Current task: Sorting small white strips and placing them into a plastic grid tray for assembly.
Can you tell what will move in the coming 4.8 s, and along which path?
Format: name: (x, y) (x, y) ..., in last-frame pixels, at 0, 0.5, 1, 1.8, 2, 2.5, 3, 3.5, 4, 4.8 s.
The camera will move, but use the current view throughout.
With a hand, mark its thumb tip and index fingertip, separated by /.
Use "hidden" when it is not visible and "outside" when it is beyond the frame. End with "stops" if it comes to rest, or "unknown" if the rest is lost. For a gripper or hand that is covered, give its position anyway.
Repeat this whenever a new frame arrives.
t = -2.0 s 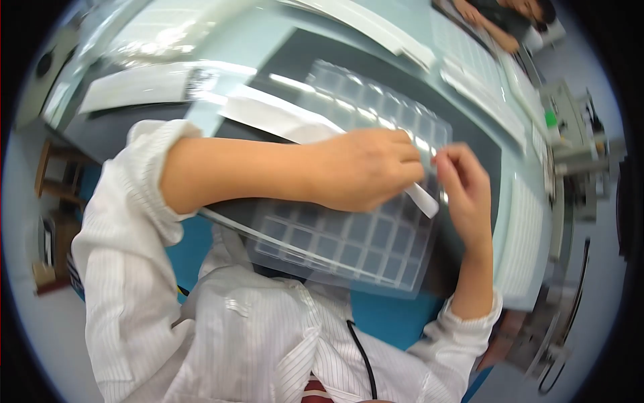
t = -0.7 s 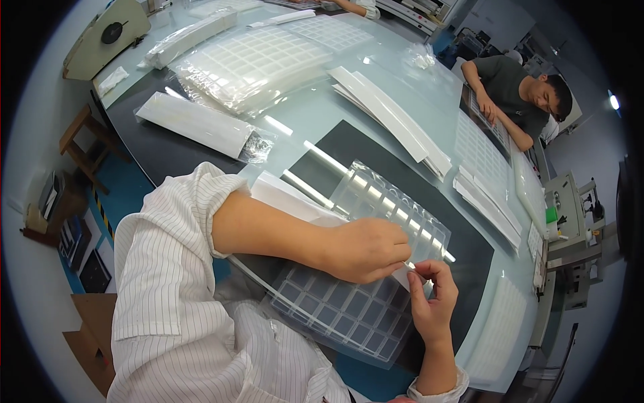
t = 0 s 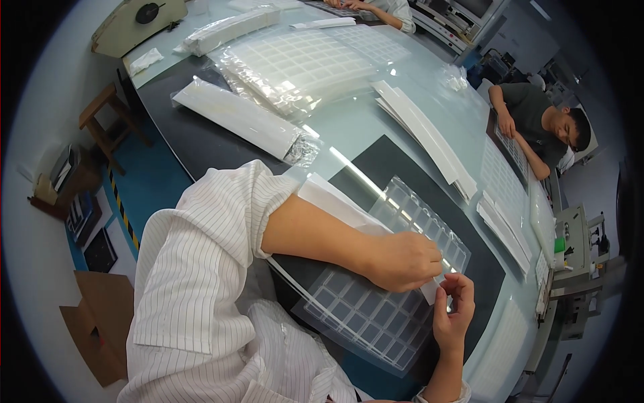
long white backing paper strip: (374, 234) (378, 228) (377, 238) (384, 233) (385, 235) (391, 230) (389, 235) (381, 239) (380, 242) (392, 258)
left hand: (426, 281)/(424, 272) (429, 277)/(428, 269) (426, 273)/(429, 269) (431, 262)/(432, 257) (431, 270)/(432, 265) (438, 274)/(436, 267) (436, 275)/(436, 270) (427, 274)/(428, 270) (427, 270)/(429, 267) (427, 278)/(431, 276)
right hand: (437, 290)/(445, 277) (447, 283)/(456, 271) (438, 284)/(442, 285) (457, 277)/(453, 275) (483, 267)/(483, 261) (469, 255)/(474, 245) (481, 243)/(480, 249) (467, 237)/(477, 236) (445, 282)/(447, 276) (460, 292)/(456, 292)

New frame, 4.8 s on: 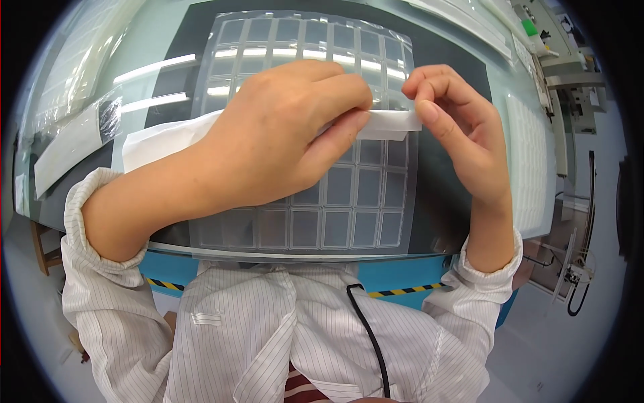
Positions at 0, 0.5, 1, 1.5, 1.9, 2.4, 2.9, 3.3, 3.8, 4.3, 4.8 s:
long white backing paper strip: (272, 126) (280, 109) (298, 123) (303, 128) (305, 129) (305, 116) (305, 112) (298, 120) stops
left hand: (351, 117)/(353, 110) (358, 100)/(357, 96) (368, 141)/(378, 132) (369, 139)/(380, 130) (368, 139)/(378, 132) (377, 131)/(387, 121) (376, 126)/(384, 117) (364, 145)/(368, 137) (365, 144)/(366, 136) (365, 139)/(375, 130) (368, 142)/(382, 129)
right hand: (422, 111)/(418, 112) (458, 120)/(435, 115) (414, 90)/(413, 95) (411, 94)/(411, 97) (402, 91)/(406, 96) (413, 85)/(408, 94) (393, 94)/(395, 86) (406, 98)/(408, 96) (401, 97)/(409, 94) (397, 92)/(409, 89) (416, 91)/(413, 93)

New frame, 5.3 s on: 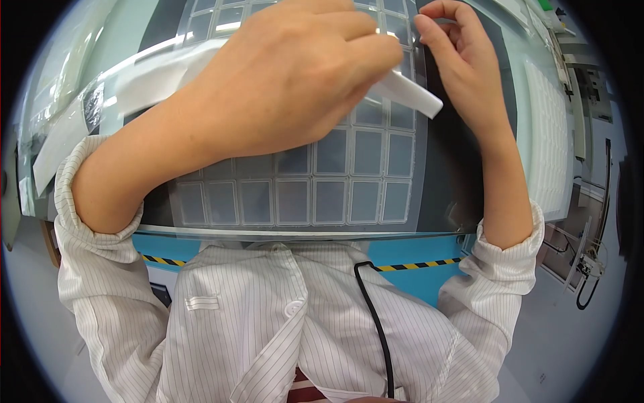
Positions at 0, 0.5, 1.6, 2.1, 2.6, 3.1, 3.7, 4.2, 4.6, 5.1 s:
long white backing paper strip: (282, 62) (262, 77) (275, 124) (273, 130) (276, 119) (277, 129) (294, 129) (302, 131) (310, 128) (309, 97)
left hand: (365, 66)/(370, 54) (362, 61)/(359, 56) (345, 130)/(354, 123) (340, 133)/(349, 129) (368, 124)/(362, 102) (346, 154)/(358, 135) (369, 156)/(372, 140) (374, 159)/(379, 143) (380, 144)/(394, 133) (392, 95)/(375, 93)
right hand: (414, 26)/(421, 22) (421, 70)/(415, 61) (394, 73)/(402, 76) (390, 74)/(397, 76) (399, 83)/(402, 82) (400, 89)/(406, 87) (406, 90)/(419, 87) (426, 89)/(423, 83) (416, 76)/(425, 63) (440, 104)/(439, 94)

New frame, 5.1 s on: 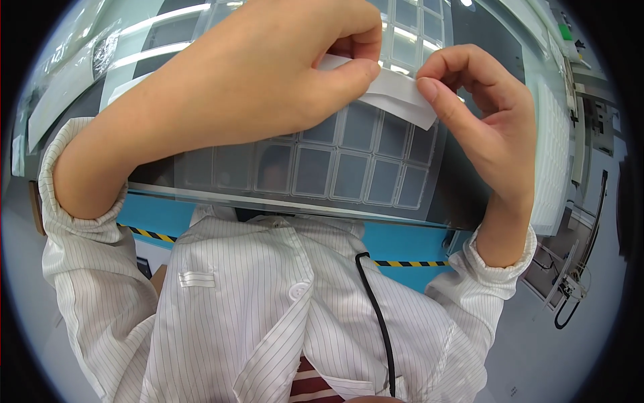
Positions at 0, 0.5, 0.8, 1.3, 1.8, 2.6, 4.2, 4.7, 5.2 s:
long white backing paper strip: (277, 71) (282, 137) (283, 135) (274, 134) (268, 127) (215, 139) (316, 136) (326, 143) (457, 189)
left hand: (367, 69)/(349, 67) (352, 163)/(368, 160) (337, 154)/(356, 147) (326, 153)/(345, 146) (336, 163)/(346, 147) (287, 191)/(282, 173) (388, 161)/(417, 152) (392, 163)/(418, 159) (496, 210)/(507, 203)
right hand: (427, 89)/(427, 78) (434, 109)/(438, 106) (421, 111)/(425, 107) (403, 111)/(409, 108) (405, 118)/(409, 109) (357, 107)/(362, 102) (454, 100)/(451, 101) (485, 155)/(478, 149) (528, 149)/(522, 150)

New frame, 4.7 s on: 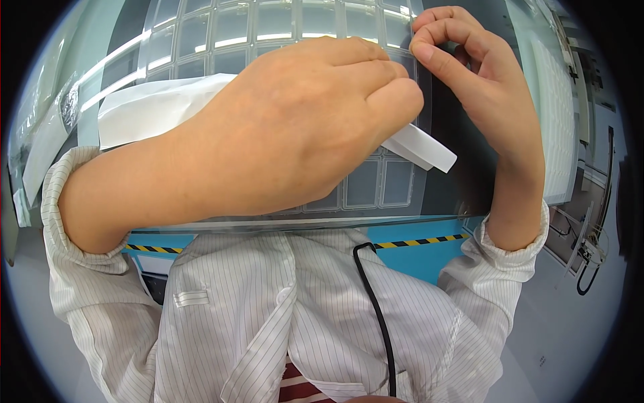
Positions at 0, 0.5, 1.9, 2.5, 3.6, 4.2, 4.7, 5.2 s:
long white backing paper strip: (280, 106) (421, 117) (245, 111) (240, 105) (183, 106) (200, 132) (201, 118) (183, 107)
left hand: (357, 117)/(381, 104) (486, 148)/(497, 134) (317, 133)/(323, 114) (311, 129)/(315, 110) (226, 98)/(223, 85) (249, 139)/(256, 122) (249, 126)/(257, 109) (247, 120)/(227, 110)
right hand: (457, 85)/(449, 81) (512, 80)/(506, 84) (370, 47)/(381, 49) (359, 37)/(366, 36) (349, 68)/(354, 60) (321, 64)/(328, 60) (334, 55)/(336, 52) (290, 65)/(287, 61)

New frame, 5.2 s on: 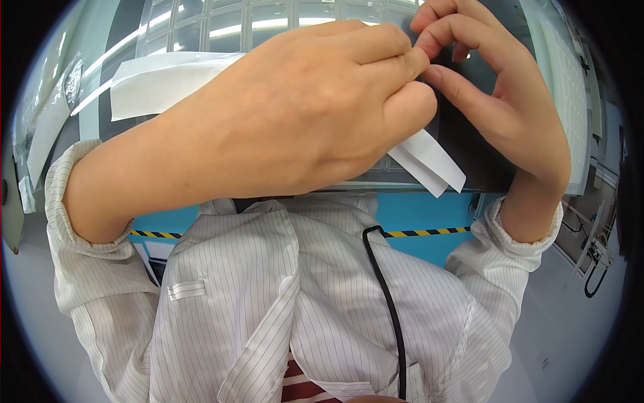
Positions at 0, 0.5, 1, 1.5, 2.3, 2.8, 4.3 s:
long white backing paper strip: (292, 94) (245, 100) (281, 92) (373, 114) (359, 135) (377, 133) (357, 124)
left hand: (393, 130)/(375, 112) (309, 138)/(304, 120) (334, 129)/(359, 108) (411, 164)/(447, 142) (407, 161)/(432, 151) (424, 154)/(456, 147) (420, 170)/(439, 165)
right hand: (433, 72)/(431, 66) (358, 49)/(371, 43) (420, 41)/(428, 31) (540, 138)/(531, 124) (476, 88)/(481, 87) (498, 113)/(495, 114) (501, 112)/(497, 96)

